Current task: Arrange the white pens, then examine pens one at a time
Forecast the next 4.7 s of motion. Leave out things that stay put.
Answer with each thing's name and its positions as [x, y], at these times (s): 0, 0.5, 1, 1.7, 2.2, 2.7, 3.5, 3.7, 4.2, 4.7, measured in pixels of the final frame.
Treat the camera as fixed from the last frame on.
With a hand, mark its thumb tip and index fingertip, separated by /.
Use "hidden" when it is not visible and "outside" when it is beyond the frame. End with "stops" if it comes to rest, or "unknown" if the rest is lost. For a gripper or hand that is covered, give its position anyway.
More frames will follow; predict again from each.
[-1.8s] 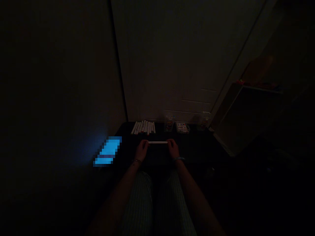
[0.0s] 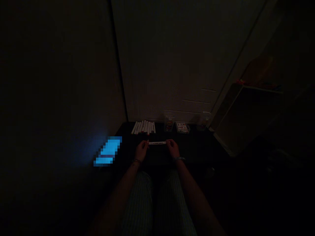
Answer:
left hand: [149, 142]/[149, 147] [148, 142]/[149, 143] stops

